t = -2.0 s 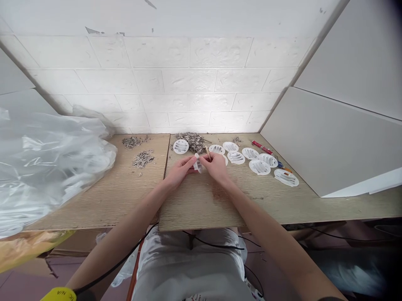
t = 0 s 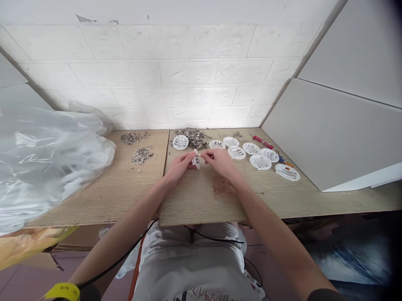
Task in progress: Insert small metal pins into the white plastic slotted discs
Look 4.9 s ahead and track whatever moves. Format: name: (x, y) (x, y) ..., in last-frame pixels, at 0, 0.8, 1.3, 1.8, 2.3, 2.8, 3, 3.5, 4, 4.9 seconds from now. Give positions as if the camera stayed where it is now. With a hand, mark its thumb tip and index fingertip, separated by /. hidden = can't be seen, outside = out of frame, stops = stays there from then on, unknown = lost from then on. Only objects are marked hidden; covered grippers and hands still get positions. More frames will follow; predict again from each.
thin wooden stick tool: (203, 156) (203, 156) (203, 156) (203, 156) hidden hidden hidden hidden (211, 151) (210, 150)
left hand: (196, 152)/(202, 158) (197, 152)/(201, 159) (197, 152)/(202, 160) (198, 152)/(203, 158) (198, 153)/(203, 156) (198, 154)/(200, 157) (198, 154)/(200, 157) (196, 153)/(200, 155) (197, 156)/(194, 153) (190, 160)/(191, 162)
right hand: (202, 154)/(205, 162) (201, 155)/(205, 164) (201, 156)/(203, 164) (201, 155)/(201, 163) (202, 155)/(201, 161) (201, 156)/(200, 161) (201, 156)/(200, 162) (201, 155)/(199, 159) (199, 152)/(203, 153) (203, 147)/(203, 152)

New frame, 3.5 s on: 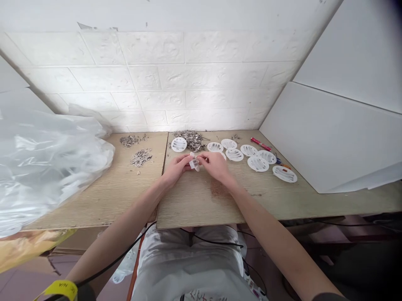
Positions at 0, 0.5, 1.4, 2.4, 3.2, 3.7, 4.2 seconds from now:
white slotted plastic disc: (194, 161) (194, 154) (191, 168) (188, 182) (197, 163) (195, 167) (204, 170)
thin wooden stick tool: hidden (208, 153) (207, 152) (209, 151) (208, 154) (207, 156) (209, 162)
left hand: (193, 155)/(197, 157) (194, 158)/(192, 155) (188, 162)/(189, 164) (185, 178)/(188, 179) (195, 159)/(190, 159) stops
right hand: (199, 157)/(197, 161) (196, 154)/(201, 155) (200, 149)/(201, 154) (203, 149)/(203, 155) (200, 156)/(201, 158) (199, 156)/(204, 163) (203, 166)/(204, 168)

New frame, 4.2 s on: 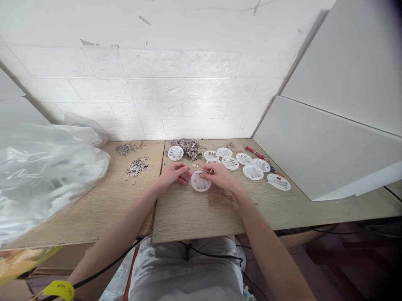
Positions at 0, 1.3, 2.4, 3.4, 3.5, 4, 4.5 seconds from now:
white slotted plastic disc: (201, 181) (281, 200) stops
white slotted plastic disc: (279, 181) hidden (244, 144) (183, 172) (183, 173) (187, 172) (192, 167)
thin wooden stick tool: (206, 171) hidden hidden (201, 160) (199, 162) hidden hidden
left hand: (192, 167)/(189, 170) (193, 168)/(191, 171) (184, 155)/(190, 162) (185, 157)/(186, 158) (188, 161)/(187, 159) (194, 173)/(192, 163) (194, 175)/(193, 157)

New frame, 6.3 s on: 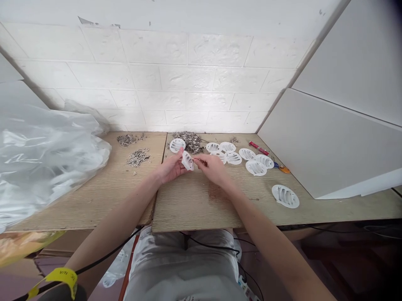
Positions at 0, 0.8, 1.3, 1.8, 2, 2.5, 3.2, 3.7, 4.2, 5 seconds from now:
thin wooden stick tool: (199, 161) (199, 162) (199, 162) (198, 161) (202, 152) (200, 159) hidden hidden hidden (204, 155)
left hand: (184, 146)/(189, 156) (187, 149)/(191, 157) (186, 155)/(191, 155) (183, 168)/(188, 156) (188, 163)/(193, 150) (190, 159)/(191, 150) (196, 163)/(193, 155) (197, 166)/(192, 158) (199, 168)/(192, 158) (195, 163)/(194, 153)
right hand: (195, 159)/(190, 161) (195, 161)/(194, 165) (196, 158)/(193, 159) (192, 162)/(192, 161) (196, 156)/(198, 159) (199, 158)/(194, 160) (199, 163)/(196, 168) (199, 163)/(198, 169) (201, 163)/(199, 168) (203, 156)/(199, 156)

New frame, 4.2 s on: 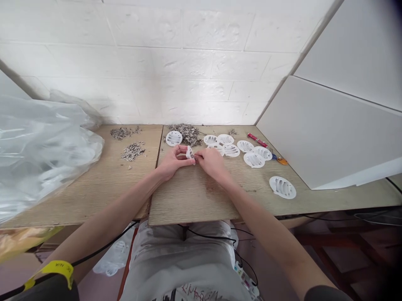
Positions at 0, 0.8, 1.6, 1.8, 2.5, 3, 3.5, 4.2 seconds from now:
white slotted plastic disc: (283, 187) (283, 187) (283, 187) (283, 187) (283, 187) (239, 169) (203, 160) (203, 159)
thin wooden stick tool: hidden (201, 148) hidden hidden hidden hidden (225, 150) (221, 153)
left hand: (196, 161)/(189, 151) (191, 155)/(191, 146) (193, 158)/(192, 149) (194, 158)/(192, 151) (194, 155)/(193, 147) (197, 165)/(196, 146) (199, 170)/(201, 148) (198, 162)/(203, 152)
right hand: (198, 156)/(196, 161) (200, 149)/(196, 148) (198, 151)/(194, 152) (198, 152)/(194, 154) (263, 169)/(275, 162) (244, 164)/(246, 166) (210, 151)/(215, 155) (209, 158)/(209, 159)

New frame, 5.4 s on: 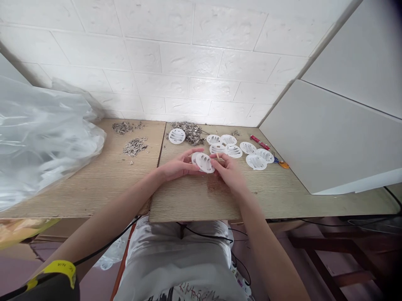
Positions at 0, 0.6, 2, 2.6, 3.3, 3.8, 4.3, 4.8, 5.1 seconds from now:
white slotted plastic disc: (205, 163) (201, 158) (299, 187) stops
white slotted plastic disc: (197, 159) (197, 158) (289, 183) stops
white slotted plastic disc: (218, 150) (218, 150) (218, 150) (214, 153) (195, 182) (181, 151) (184, 150) (188, 142) (189, 146)
thin wooden stick tool: (219, 157) (218, 157) hidden hidden hidden (210, 139) hidden hidden hidden
left hand: (200, 168)/(206, 150) (202, 168)/(202, 145) (206, 166)/(209, 154) (199, 154)/(201, 150) (198, 178)/(196, 173) (187, 142)/(182, 145) (188, 155)/(184, 139) (186, 142)/(183, 138) (189, 145)/(190, 141)
right hand: (210, 159)/(209, 158) (208, 158)/(211, 158) (290, 175)/(294, 172) (211, 157)/(208, 153) (197, 144)/(194, 147) (202, 140)/(203, 141) (194, 145)/(193, 145) (193, 146)/(192, 149) (190, 147)/(189, 151)

